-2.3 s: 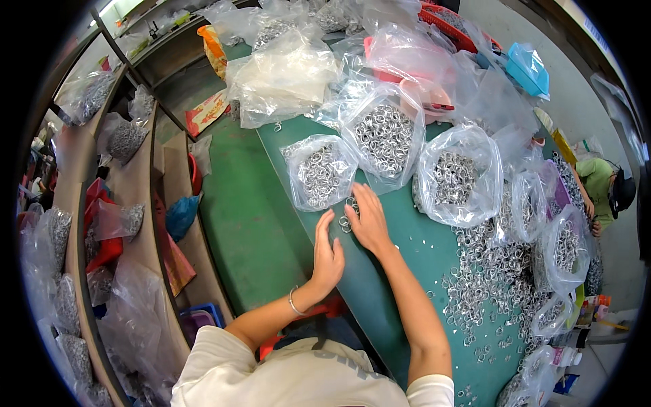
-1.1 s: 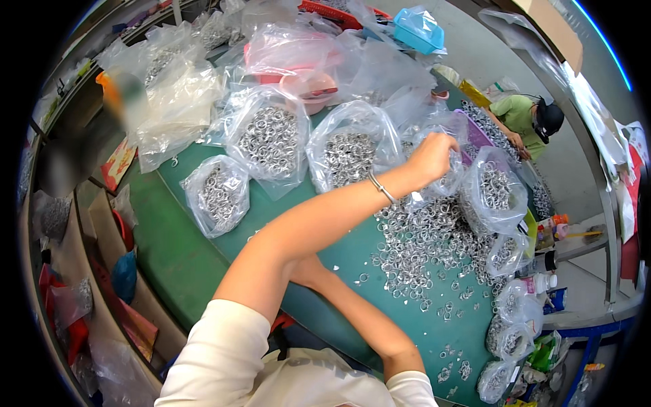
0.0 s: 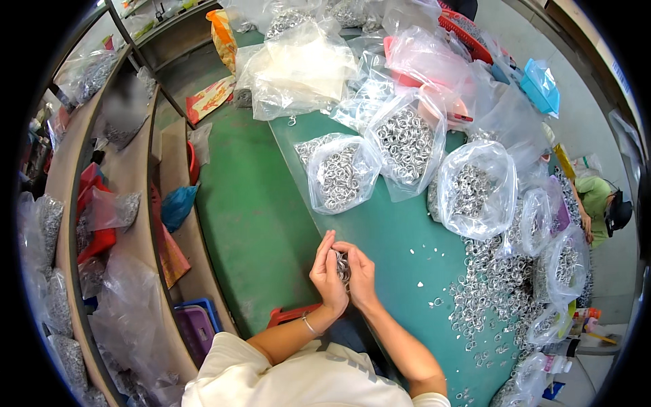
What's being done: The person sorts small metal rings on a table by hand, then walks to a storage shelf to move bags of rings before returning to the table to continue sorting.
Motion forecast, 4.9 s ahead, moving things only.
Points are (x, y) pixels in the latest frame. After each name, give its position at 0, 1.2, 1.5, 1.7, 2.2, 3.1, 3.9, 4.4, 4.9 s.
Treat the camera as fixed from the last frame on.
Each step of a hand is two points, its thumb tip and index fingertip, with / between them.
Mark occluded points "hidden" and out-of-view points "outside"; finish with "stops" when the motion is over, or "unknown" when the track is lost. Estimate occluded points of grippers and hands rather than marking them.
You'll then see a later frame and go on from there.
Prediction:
batch of loose silver rings: hidden (478, 319) (477, 306) (460, 319) (449, 322) (456, 327) (472, 339) (474, 329) (485, 342)
left hand: (327, 252)/(331, 236) (459, 330)/(476, 308) (463, 310)/(477, 293) (446, 314)/(462, 314) (474, 309)/(489, 294) (437, 322)/(458, 316) (477, 296)/(490, 287) (465, 274)/(475, 265) (444, 260)/(463, 258)
right hand: (347, 250)/(334, 247) (463, 347)/(479, 340) (486, 303)/(507, 295) (456, 324)/(473, 311) (487, 319)/(499, 306) (452, 333)/(465, 318) (496, 336)/(498, 326) (445, 339)/(462, 320) (458, 306)/(471, 290)

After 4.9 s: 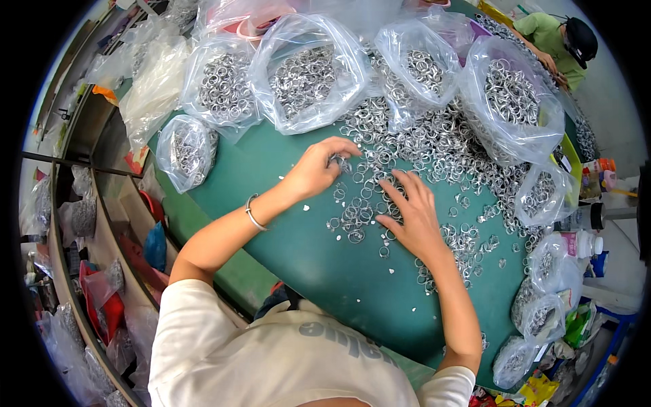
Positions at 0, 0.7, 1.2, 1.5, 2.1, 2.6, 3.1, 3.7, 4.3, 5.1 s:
left hand: (332, 167)/(358, 153) (335, 171)/(362, 157) (360, 234)/(375, 215) (352, 245)/(369, 224) (353, 240)/(375, 237) (373, 225)/(381, 222) (344, 232)/(357, 230) (285, 191)/(295, 172) (308, 174)/(313, 161) (341, 242)/(360, 227)
right hand: (388, 212)/(390, 187) (385, 190)/(388, 184) (397, 246)/(399, 241) (550, 274)/(553, 272) (434, 264)/(438, 249) (408, 226)/(416, 223) (364, 247)/(365, 242) (376, 227)/(379, 209) (386, 200)/(393, 173) (409, 266)/(414, 253)

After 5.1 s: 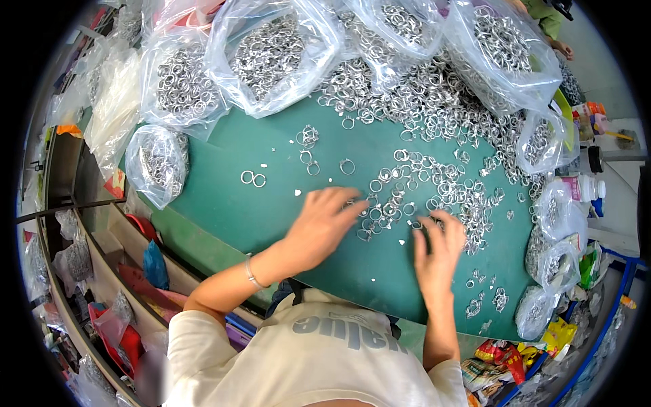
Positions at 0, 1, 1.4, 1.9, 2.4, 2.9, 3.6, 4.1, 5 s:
batch of loose silver rings: (448, 195) (448, 195) (452, 206) (447, 215) (444, 210) (445, 208) (475, 224) (468, 225) (482, 237)
left hand: (343, 221)/(361, 202) (403, 250)/(419, 236) (425, 225)/(445, 202) (411, 209)/(422, 205) (409, 196)/(425, 181) (406, 218)/(423, 211) (443, 203)/(461, 189) (441, 229)/(461, 212) (436, 233)/(454, 220)
right hand: (418, 234)/(421, 220) (430, 279)/(436, 277) (524, 181)/(534, 175) (469, 239)/(476, 232) (463, 227)/(469, 219) (455, 226)/(462, 220) (515, 220)/(522, 215) (447, 269)/(458, 243) (490, 247)/(499, 237)

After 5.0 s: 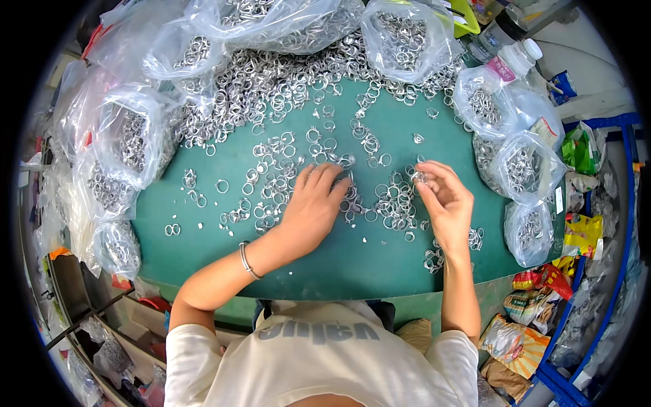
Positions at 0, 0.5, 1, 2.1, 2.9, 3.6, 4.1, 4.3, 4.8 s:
handful of silver rings: hidden (308, 220) hidden hidden (324, 219) (271, 227) (241, 232) (218, 236) hidden
batch of loose silver rings: (336, 188) (286, 187) (286, 187) (286, 187) (286, 187) (276, 189) (285, 196) stops
left hand: (340, 201)/(351, 179) (313, 211)/(329, 207) (370, 191)/(379, 194) (343, 110)/(339, 107) (328, 189)/(340, 195) (282, 217)/(279, 200) (232, 212)/(248, 199) (204, 217)/(211, 202) (161, 158)/(141, 141)
right hand: (411, 185)/(415, 170) (409, 181)/(407, 169) (415, 146)/(423, 126) (368, 102)/(369, 95) (323, 224)/(316, 210) (328, 183)/(324, 168) (351, 224)/(347, 214) (334, 244)/(330, 235) (331, 246)/(317, 222)

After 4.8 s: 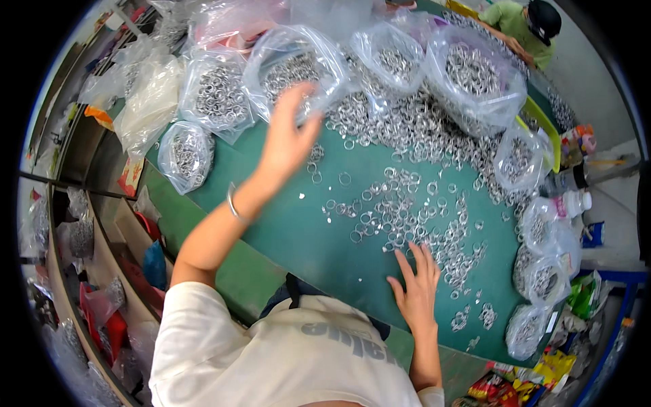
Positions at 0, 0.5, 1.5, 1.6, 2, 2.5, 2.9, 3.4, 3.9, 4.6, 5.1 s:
batch of loose silver rings: (417, 224) (409, 211) (425, 220) stops
left hand: (313, 118)/(308, 90) (325, 223)/(328, 203) (308, 212)/(311, 201) (313, 216)/(317, 204) (330, 236)/(334, 228) (340, 248)/(351, 237) (348, 269)/(365, 257) (364, 236)/(373, 224) (357, 258)/(366, 247) (357, 261)/(364, 253) (360, 257)/(371, 247)
right hand: (393, 274)/(398, 250) (383, 233)/(386, 218) (347, 234)/(347, 223) (356, 248)/(356, 236) (369, 266)/(371, 255) (370, 272)/(372, 258) (372, 279)/(374, 265) (396, 276)/(403, 263) (391, 268)/(394, 256) (384, 271)/(389, 255) (382, 262)/(382, 255)

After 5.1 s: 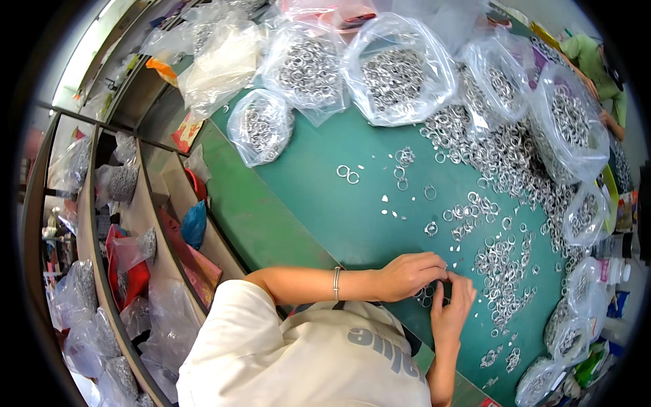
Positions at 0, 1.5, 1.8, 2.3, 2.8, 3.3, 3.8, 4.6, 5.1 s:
small cluster of silver rings: (405, 157) (417, 164) (424, 182) (419, 199) hidden hidden hidden hidden hidden
left hand: (427, 277)/(442, 271) (409, 175)/(418, 161) (408, 184)/(419, 169) (408, 204)/(419, 192) (410, 257)/(421, 244) (410, 265)/(423, 256) (419, 272)/(429, 265) (443, 202)/(456, 191) (476, 247)/(488, 245)
right hand: (443, 286)/(446, 279) (427, 204)/(432, 194) (427, 198)/(434, 181) (421, 211)/(424, 193) (433, 284)/(439, 266) (438, 275)/(448, 261) (439, 304)/(446, 293) (515, 277)/(522, 269) (478, 296)/(500, 283)

